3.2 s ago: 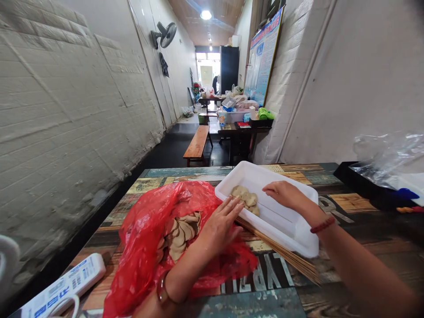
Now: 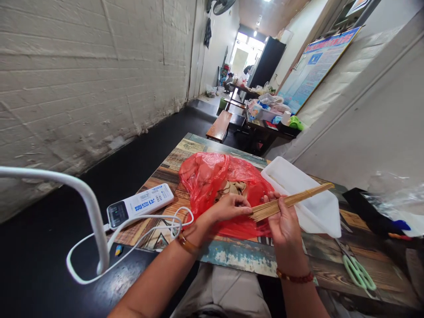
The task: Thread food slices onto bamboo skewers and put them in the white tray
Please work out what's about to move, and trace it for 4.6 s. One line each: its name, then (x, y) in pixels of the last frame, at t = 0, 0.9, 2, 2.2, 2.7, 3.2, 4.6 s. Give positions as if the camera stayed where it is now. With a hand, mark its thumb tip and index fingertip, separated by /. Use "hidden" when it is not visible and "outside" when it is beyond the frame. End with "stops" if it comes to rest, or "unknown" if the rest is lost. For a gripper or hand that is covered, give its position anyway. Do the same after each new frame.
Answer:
bundle of bamboo skewers: (291, 201) (374, 216) (286, 227) stops
single bamboo skewer: hidden (253, 194) (254, 225) (267, 225) (258, 225) stops
left hand: (253, 212)/(252, 213) (240, 198)/(238, 204) (250, 213)/(243, 218) (237, 187)/(236, 193) (229, 185)/(231, 187) (226, 186)/(229, 183) (246, 197)/(243, 194)
right hand: (280, 197)/(281, 196) (340, 210)/(347, 207) (256, 231)/(247, 223) (259, 213)/(255, 212) (249, 201)/(245, 202) stops

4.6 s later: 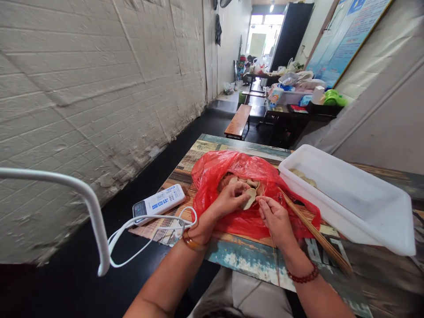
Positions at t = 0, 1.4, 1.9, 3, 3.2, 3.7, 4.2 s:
beige oval food slice: (250, 198) (245, 183) stops
left hand: (253, 196)/(251, 192) (244, 186)/(240, 185) (246, 189)/(242, 185) (252, 191)/(245, 189) (251, 191)/(245, 190) (253, 192)/(246, 188) (247, 189)/(247, 194)
right hand: (261, 201)/(257, 200) (254, 208)/(247, 203) stops

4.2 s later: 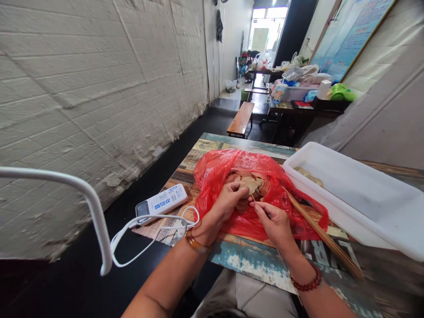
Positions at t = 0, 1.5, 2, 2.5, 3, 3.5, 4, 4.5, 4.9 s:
left hand: (250, 189)/(249, 194) (250, 193)/(249, 196) (251, 193)/(249, 195) (252, 195)/(249, 199) (250, 194)/(251, 197) (252, 196)/(247, 203) (251, 190)/(254, 194) (247, 186)/(248, 192) (251, 188)/(249, 197)

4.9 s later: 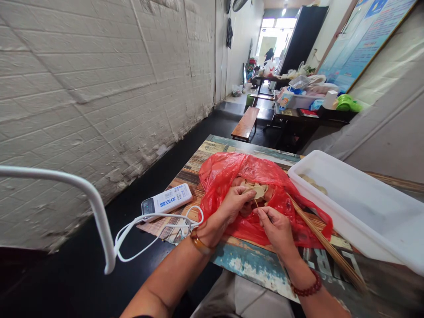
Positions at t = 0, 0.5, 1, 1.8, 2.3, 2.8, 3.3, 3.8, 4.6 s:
single bamboo skewer: (270, 233) (271, 231) (278, 228) (278, 227) (275, 228) (271, 228) stops
beige oval food slice: (257, 191) (261, 198) (268, 195) (268, 196) (265, 197) (259, 201) (256, 202) (257, 202) (259, 200)
beige oval food slice: hidden hidden hidden (239, 183) (246, 186) (248, 185) (248, 184) (248, 185) (251, 187)
left hand: (257, 192)/(255, 200) (264, 197)/(263, 203) (245, 182)/(247, 182) (239, 185)/(241, 186) (249, 186)/(247, 184) (250, 185)/(246, 180) (250, 187)/(246, 178) (249, 190)/(247, 179) (253, 193)/(250, 178)
right hand: (259, 210)/(254, 214) (260, 208)/(257, 215) (271, 204)/(265, 208) (271, 205)/(265, 208) (268, 208)/(262, 211) (262, 211)/(258, 216) stops

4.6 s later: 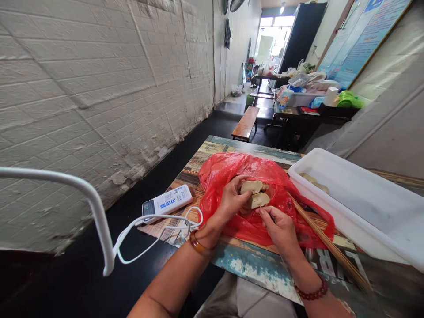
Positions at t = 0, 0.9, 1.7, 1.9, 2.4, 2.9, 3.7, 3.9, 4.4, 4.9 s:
left hand: (253, 193)/(250, 178) (248, 188)/(244, 179) (251, 188)/(248, 184) (249, 187)/(247, 186) (252, 190)/(247, 184) (254, 192)/(250, 186) (255, 194)/(254, 190) (253, 194)/(254, 189) (249, 183)/(256, 186) (251, 188)/(254, 185)

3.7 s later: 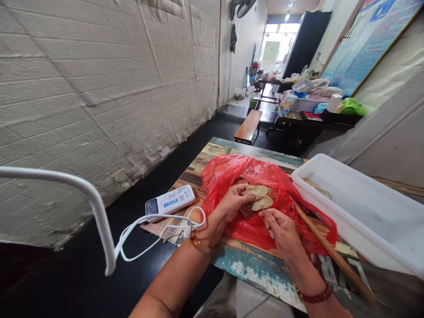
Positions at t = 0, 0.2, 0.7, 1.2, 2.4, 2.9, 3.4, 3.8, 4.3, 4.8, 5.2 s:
single bamboo skewer: (272, 230) (272, 230) (271, 229) (268, 230) (269, 234) (270, 233) (285, 231) (284, 231) (283, 230) (275, 232) (272, 233)
beige oval food slice: (262, 203) (261, 204) (260, 202) (256, 198) (260, 204) (262, 206) (278, 201) (276, 203) (275, 202) (264, 208) (261, 210)
beige oval food slice: (258, 192) (257, 191) (260, 191) (251, 189) (257, 193) (260, 195) (276, 191) (272, 192) (272, 192) (260, 198) (257, 200)
left hand: (258, 196)/(258, 192) (257, 196)/(257, 191) (253, 185)/(260, 189) (255, 190)/(258, 187) (260, 193)/(262, 195) (262, 194)/(263, 198) (245, 186)/(248, 184) (246, 188)/(250, 188) (248, 189)/(246, 190) (249, 187)/(245, 179) (248, 188)/(247, 179)
right hand: (265, 212)/(260, 217) (265, 212)/(261, 218) (265, 211)/(259, 215) (260, 212)/(255, 215) (260, 213)/(257, 219) (262, 211)/(259, 219) (280, 208)/(276, 212) (277, 209)/(273, 214) (277, 209)/(273, 213) (268, 215)/(264, 224) (263, 217)/(264, 229)

